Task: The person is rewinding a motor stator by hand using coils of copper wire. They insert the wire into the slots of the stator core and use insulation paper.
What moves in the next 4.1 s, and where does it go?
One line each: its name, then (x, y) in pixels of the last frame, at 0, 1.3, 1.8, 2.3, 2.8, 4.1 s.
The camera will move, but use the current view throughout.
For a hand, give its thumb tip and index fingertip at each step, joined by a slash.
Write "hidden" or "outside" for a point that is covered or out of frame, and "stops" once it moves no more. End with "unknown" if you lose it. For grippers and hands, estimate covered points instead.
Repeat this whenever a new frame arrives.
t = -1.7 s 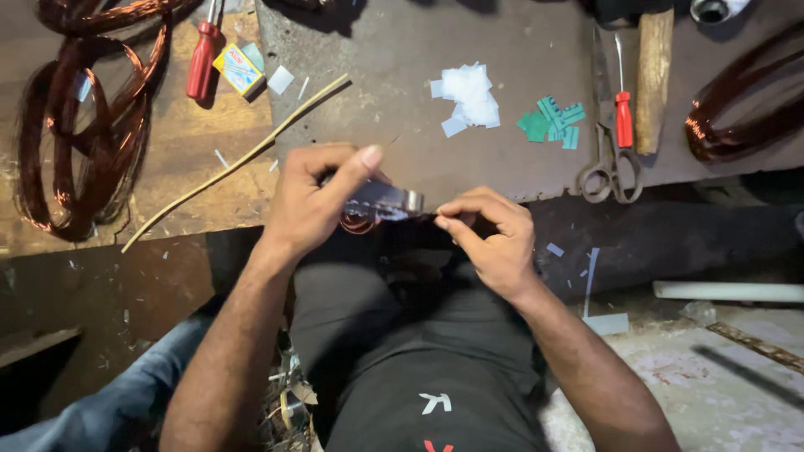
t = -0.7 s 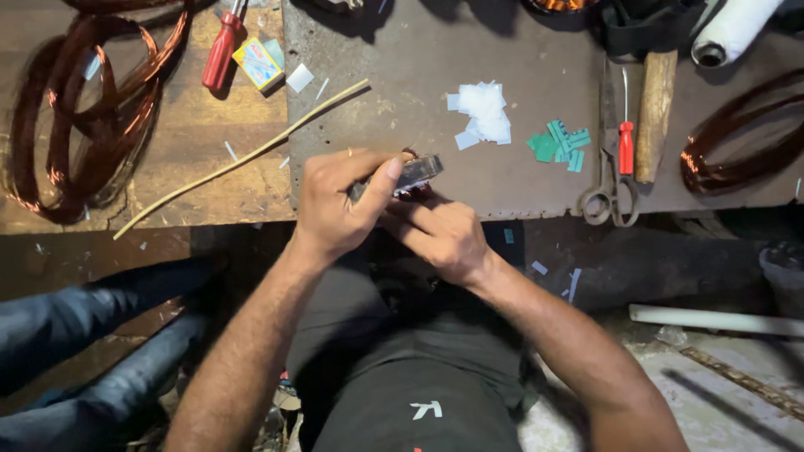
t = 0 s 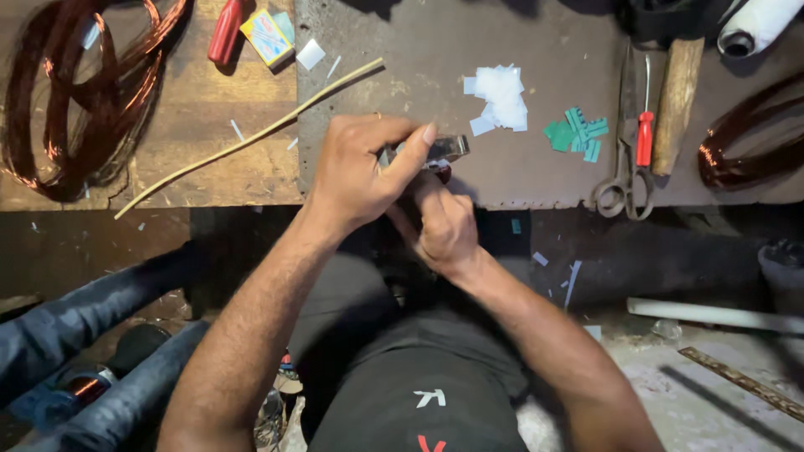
metal stator core with copper windings: (430, 153) (411, 166) (402, 160) (408, 162) (412, 161) (408, 177)
left hand: (428, 138)/(421, 139) (413, 133)/(413, 89) (394, 219)/(384, 185) (403, 215)/(383, 187) (380, 179)/(378, 87) (378, 156)/(391, 168)
right hand: (386, 204)/(400, 181) (415, 218)/(427, 189) (426, 218)/(428, 190) (418, 214)/(429, 191) (475, 159)/(456, 101) (443, 172)/(434, 155)

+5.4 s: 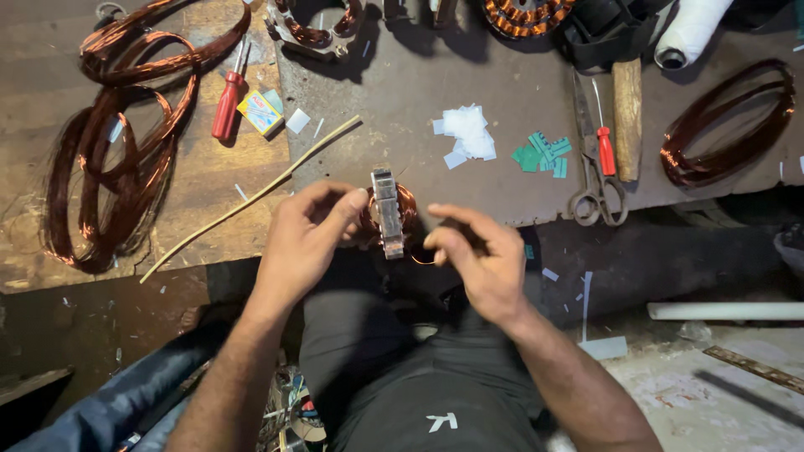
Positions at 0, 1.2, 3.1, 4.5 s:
metal stator core with copper windings: (387, 213) (380, 206) (381, 233) (381, 233)
copper wire coil: (161, 45) (161, 45) (41, 6) (456, 342)
left hand: (358, 196)/(362, 201) (368, 215)/(339, 187) outside (358, 335)/(364, 344)
right hand: (433, 238)/(427, 208) (443, 207)/(445, 206) (438, 216)/(442, 211) (578, 359)/(560, 358)

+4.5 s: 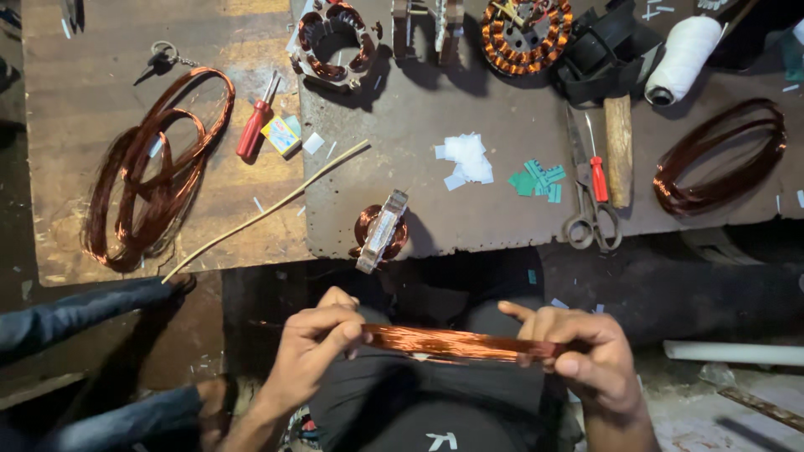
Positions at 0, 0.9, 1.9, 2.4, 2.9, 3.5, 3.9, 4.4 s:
copper wire coil: (452, 344) (440, 304) (417, 289) (491, 285) (489, 284) (408, 233) stops
left hand: (358, 326)/(364, 337) (359, 285)/(373, 307) (405, 308)/(413, 306) (309, 242)/(317, 239) (352, 224)/(358, 222) (361, 217)/(367, 217) (358, 225)/(361, 220) (360, 224)/(360, 219)
right hand: (564, 360)/(548, 360) (526, 296)/(512, 306) (425, 327)/(426, 314) (487, 319)/(491, 308) (471, 300)/(478, 293) (398, 253)/(402, 232) (400, 251)/(398, 230) (401, 247)/(404, 232)

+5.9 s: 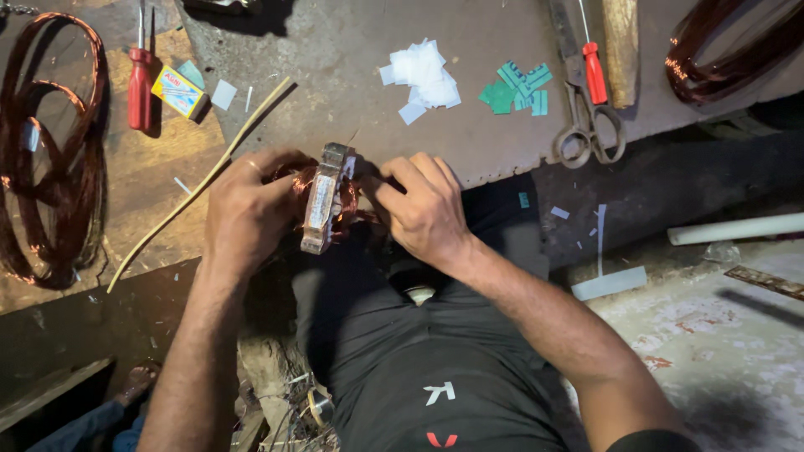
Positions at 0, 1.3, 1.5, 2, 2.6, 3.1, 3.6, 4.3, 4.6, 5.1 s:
green insulation paper piece: hidden (485, 166) (469, 198) (405, 289) (382, 210) hidden hidden hidden hidden hidden
green insulation paper piece: hidden hidden hidden hidden hidden hidden hidden hidden (490, 133) (480, 167)
left hand: (307, 194)/(313, 170) (223, 157)/(215, 149) (227, 231)/(212, 237) (390, 296)/(391, 277) (233, 228)/(235, 222) (304, 187)/(314, 160) (314, 188)/(320, 167) (315, 184)/(318, 166) (309, 182)/(315, 158) (210, 208)/(212, 191)
right hand: (382, 193)/(377, 190) (484, 190)/(486, 167) (483, 199)/(489, 189) (414, 298)/(412, 276) (395, 220)/(398, 206) (371, 196)/(376, 192) (377, 205)/(370, 181) (485, 145)/(477, 123) (487, 163)/(496, 141) (490, 191)/(487, 170)

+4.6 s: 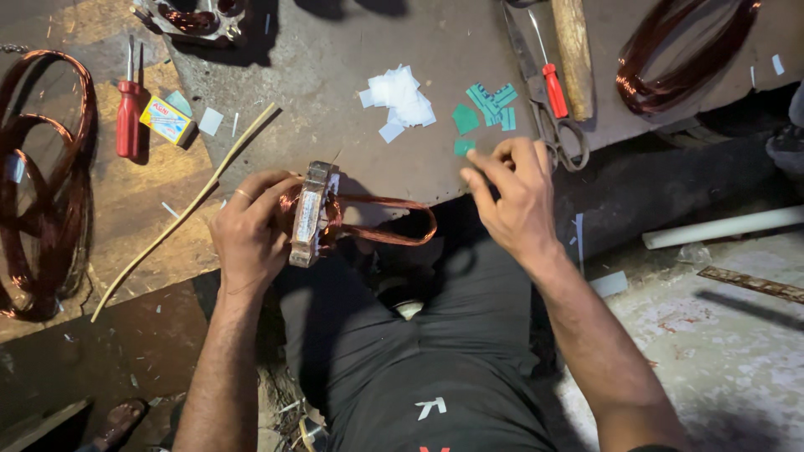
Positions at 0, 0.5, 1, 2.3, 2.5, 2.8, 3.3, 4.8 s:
copper wire coil: (371, 218) (371, 218) (371, 218) (371, 218) (371, 218) (371, 218) (356, 211) (417, 232)
green insulation paper piece: (464, 147) (458, 180) (389, 301) hidden hidden hidden hidden hidden
left hand: (293, 203)/(297, 179) (195, 233)/(196, 217) (381, 306)/(380, 287) (301, 238)/(299, 219) (300, 236)/(298, 223) (304, 235)/(301, 220) (295, 233)/(294, 218) (376, 172)/(388, 159)
right hand: (463, 176)/(470, 154) (468, 202)/(464, 182) (401, 306)/(398, 289) (347, 237)/(366, 231) (346, 238)/(357, 227) (351, 243)/(350, 225) (372, 253)/(359, 231) (482, 247)/(484, 239)

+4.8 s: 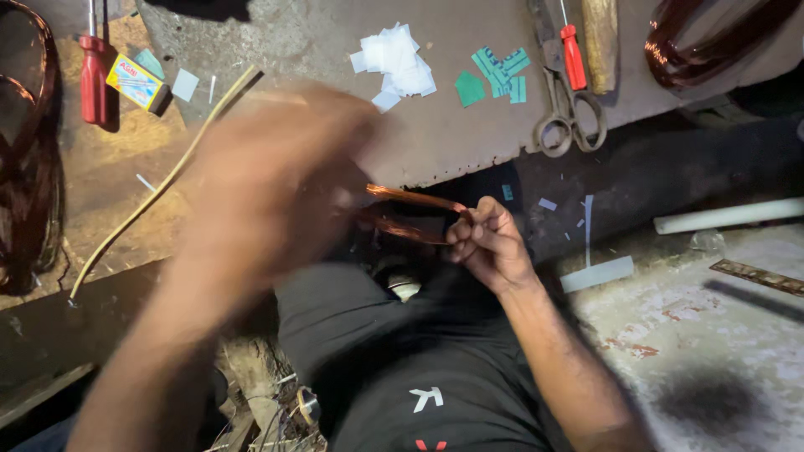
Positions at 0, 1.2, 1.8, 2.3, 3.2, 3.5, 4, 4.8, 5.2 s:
metal stator core with copper windings: hidden (295, 166) hidden hidden (299, 208) (298, 208) (294, 206) (299, 206) (303, 209)
copper wire coil: (404, 213) (392, 210) (374, 178) (373, 186) (350, 187) (350, 188) (340, 184) stops
left hand: (346, 150)/(358, 134) (471, 154)/(442, 143) (392, 90)/(379, 87) (449, 41)/(395, 83) (266, 207)/(274, 187) (285, 216)/(292, 204) (276, 208)/(281, 197) (280, 212)/(278, 204) (271, 200)/(260, 191)
right hand: (477, 229)/(481, 220) (441, 229)/(447, 228) (370, 174)/(360, 168) (349, 217)/(346, 211) (351, 246)/(356, 241) (351, 251)/(358, 243) (334, 230)/(326, 216) (326, 234)/(315, 208) (364, 229)/(317, 217)

